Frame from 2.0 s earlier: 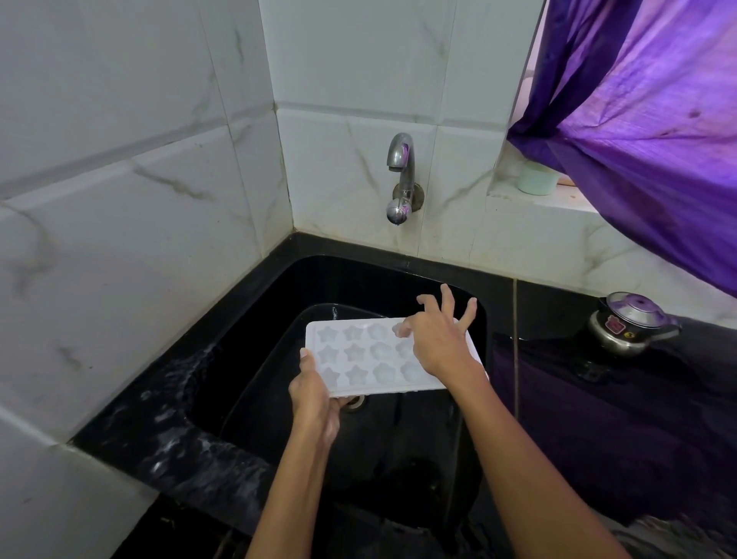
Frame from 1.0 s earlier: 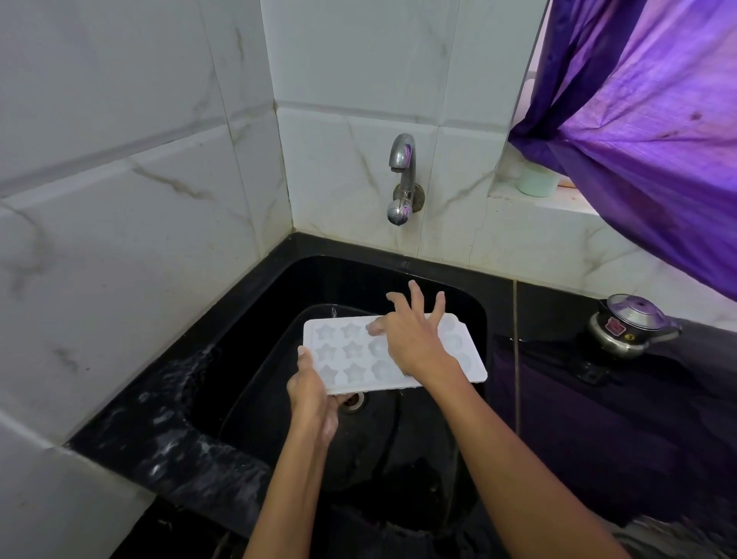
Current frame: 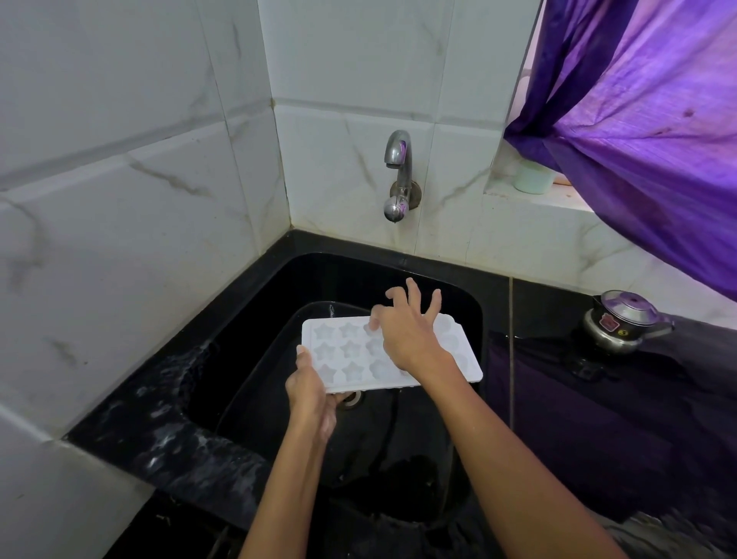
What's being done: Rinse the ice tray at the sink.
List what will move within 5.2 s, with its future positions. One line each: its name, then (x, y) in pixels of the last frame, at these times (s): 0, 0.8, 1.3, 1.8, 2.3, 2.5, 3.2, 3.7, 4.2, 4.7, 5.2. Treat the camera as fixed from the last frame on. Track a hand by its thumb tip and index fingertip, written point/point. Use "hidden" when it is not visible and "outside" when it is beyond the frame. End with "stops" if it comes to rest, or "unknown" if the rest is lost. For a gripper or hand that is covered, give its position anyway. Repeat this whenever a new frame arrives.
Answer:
white ice cube tray: (388, 353) (393, 350) (390, 350) (386, 349) (370, 345) (363, 340) (364, 338) (366, 339) (369, 340) stops
left hand: (305, 343)/(335, 349) (308, 343)/(339, 347) (304, 344)/(335, 348) (299, 343)/(329, 345) (284, 341)/(314, 344) (278, 338)/(305, 341) (280, 335)/(305, 338) (283, 337)/(308, 338) (285, 337)/(311, 341) stops
right hand: (407, 335)/(376, 320) (382, 341)/(350, 325) (362, 332)/(334, 321) (341, 336)/(322, 327) (405, 312)/(371, 297) (459, 315)/(427, 306) (458, 341)/(421, 323) (458, 342)/(422, 326) (453, 337)/(430, 316) (444, 346)/(404, 329) (445, 345)/(406, 326)

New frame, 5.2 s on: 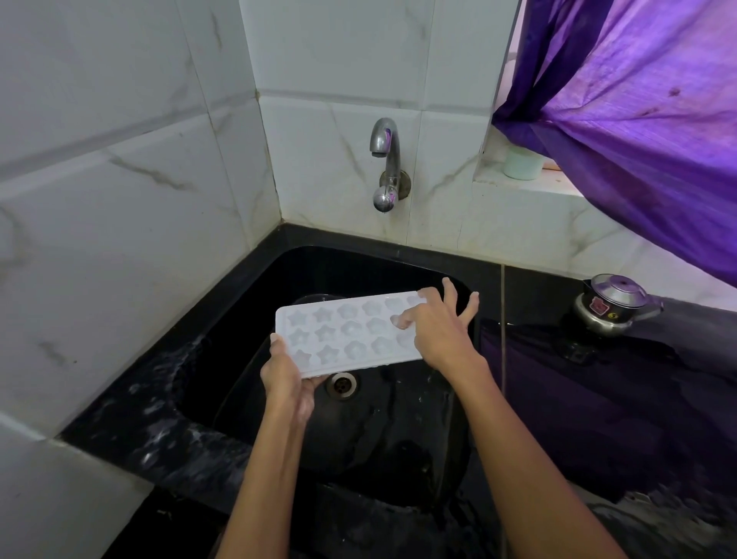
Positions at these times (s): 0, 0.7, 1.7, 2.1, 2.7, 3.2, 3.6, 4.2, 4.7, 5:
right hand: (436, 334)/(397, 316) (419, 334)/(379, 316) (416, 342)/(375, 320) (402, 336)/(364, 317) (397, 340)/(354, 326) (399, 341)/(353, 325) (374, 336)/(333, 319) (358, 332)/(336, 326) (340, 340)/(305, 324) (322, 348)/(298, 335)

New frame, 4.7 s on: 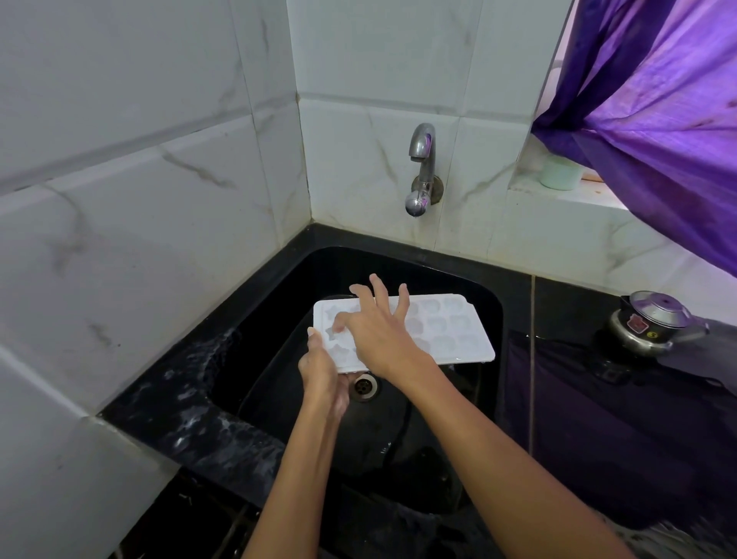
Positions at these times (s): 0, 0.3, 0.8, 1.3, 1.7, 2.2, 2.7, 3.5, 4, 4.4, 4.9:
white ice cube tray: (401, 332) (398, 336) (390, 334) (379, 330) (382, 330) (384, 331) (387, 326) (393, 328) stops
left hand: (315, 325)/(344, 329) (313, 329)/(342, 334) (305, 328)/(333, 329) (299, 325)/(322, 328) (301, 326)/(325, 329) (302, 326)/(326, 329) (305, 322)/(327, 324) (311, 322)/(334, 325) stops
right hand: (370, 341)/(335, 323) (351, 348)/(328, 333) (401, 334)/(360, 309) (479, 353)/(451, 332) (467, 352)/(446, 339) (471, 356)/(447, 345) (475, 352)/(439, 325) (462, 351)/(434, 337) (464, 358)/(433, 344) (462, 355)/(422, 333) (449, 364)/(409, 338)

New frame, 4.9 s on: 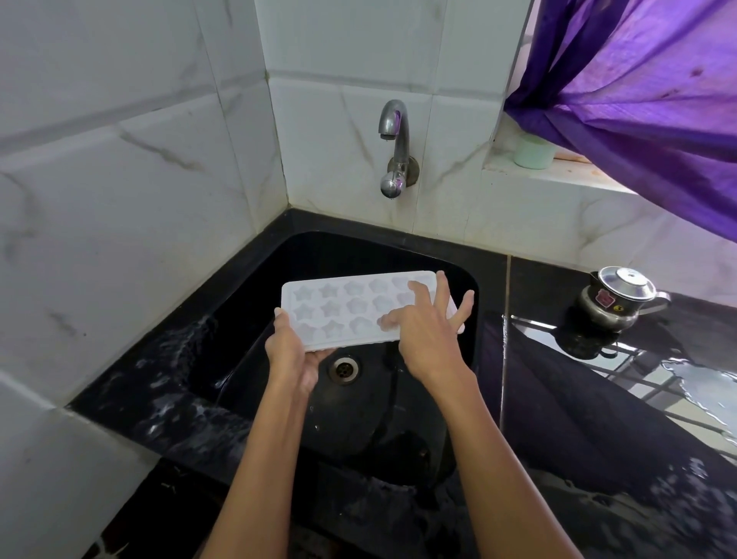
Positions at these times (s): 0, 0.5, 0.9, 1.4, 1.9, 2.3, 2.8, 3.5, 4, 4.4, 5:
white ice cube tray: (370, 310) (369, 310) (369, 309) (373, 309) (377, 310) stops
left hand: (284, 306)/(309, 309) (283, 307)/(308, 311) (283, 306)/(307, 309) (287, 306)/(313, 308) (291, 305)/(317, 308) (291, 305)/(318, 307) (295, 302)/(322, 305) (299, 302)/(329, 305) (296, 304)/(327, 305) (298, 306)/(331, 309) (294, 305)/(325, 308)
right hand: (422, 342)/(383, 318) (425, 342)/(382, 317) (421, 342)/(381, 318) (397, 338)/(363, 318) (397, 343)/(361, 322) (399, 342)/(363, 323) (394, 338)/(355, 311) (379, 342)/(345, 324) (365, 337)/(332, 313) (333, 344)/(312, 323) (358, 337)/(324, 300)

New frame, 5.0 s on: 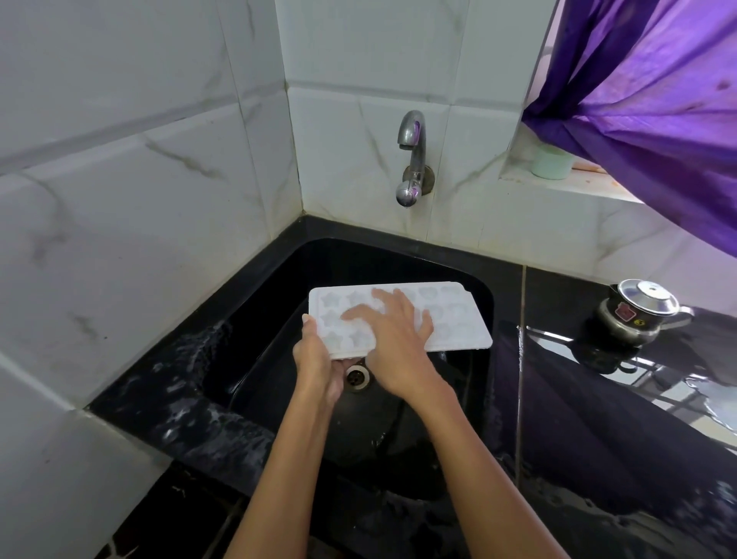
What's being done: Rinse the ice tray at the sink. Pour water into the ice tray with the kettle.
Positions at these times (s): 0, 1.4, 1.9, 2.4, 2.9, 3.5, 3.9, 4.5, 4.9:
white ice cube tray: (397, 318) (435, 332) (437, 360) (436, 376) (422, 377) (419, 420) (481, 403) (623, 402) (641, 423)
left hand: (311, 313)/(341, 316) (374, 356)/(370, 371) (399, 364)/(390, 381) (395, 380)/(398, 396) (361, 379)/(371, 390) (353, 411)/(363, 421) (376, 403)/(378, 412) (529, 386)/(530, 383) (558, 412)/(549, 403)
right hand: (374, 346)/(342, 308) (474, 299)/(473, 299) (443, 337)/(455, 304) (445, 363)/(449, 325) (435, 363)/(441, 329) (442, 414)/(456, 376) (515, 414)/(534, 381) (733, 427)/(729, 433) outside

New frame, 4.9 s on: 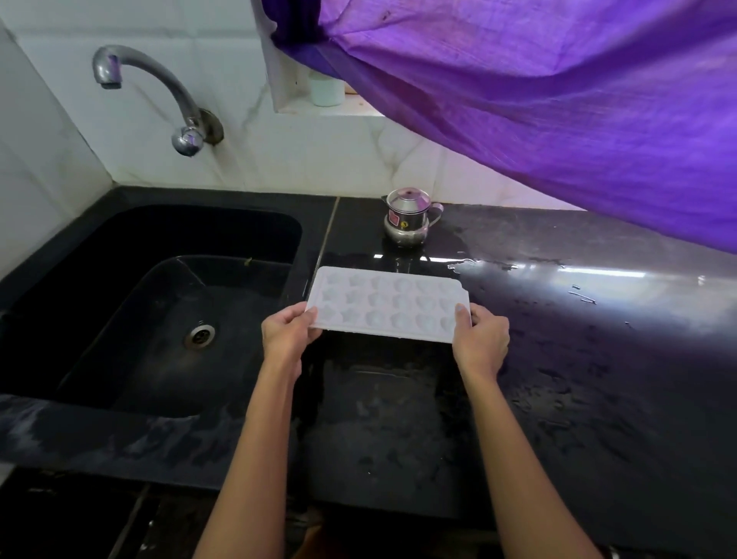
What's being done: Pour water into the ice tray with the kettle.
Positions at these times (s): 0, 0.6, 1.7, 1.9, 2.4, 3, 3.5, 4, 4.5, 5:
small steel kettle: (408, 217) (408, 217) (436, 213) (461, 217) (502, 284) (502, 287) (505, 291) (491, 278) (484, 284) (479, 287)
left hand: (314, 312)/(313, 307) (325, 279)/(308, 272) (424, 242)/(408, 219) (443, 257)/(423, 227) (491, 328)/(494, 286) (495, 328)/(495, 293) (498, 331)/(501, 296) (474, 321)/(479, 287) (466, 328)/(470, 294) (465, 328)/(466, 294)
right hand: (464, 305)/(457, 313) (464, 279)/(474, 272) (451, 200)/(456, 220) (483, 199)/(486, 222) (527, 263)/(534, 286) (523, 261)/(531, 289) (523, 265)/(534, 294) (508, 254)/(519, 280) (500, 258)/(511, 278) (495, 259)/(505, 282)

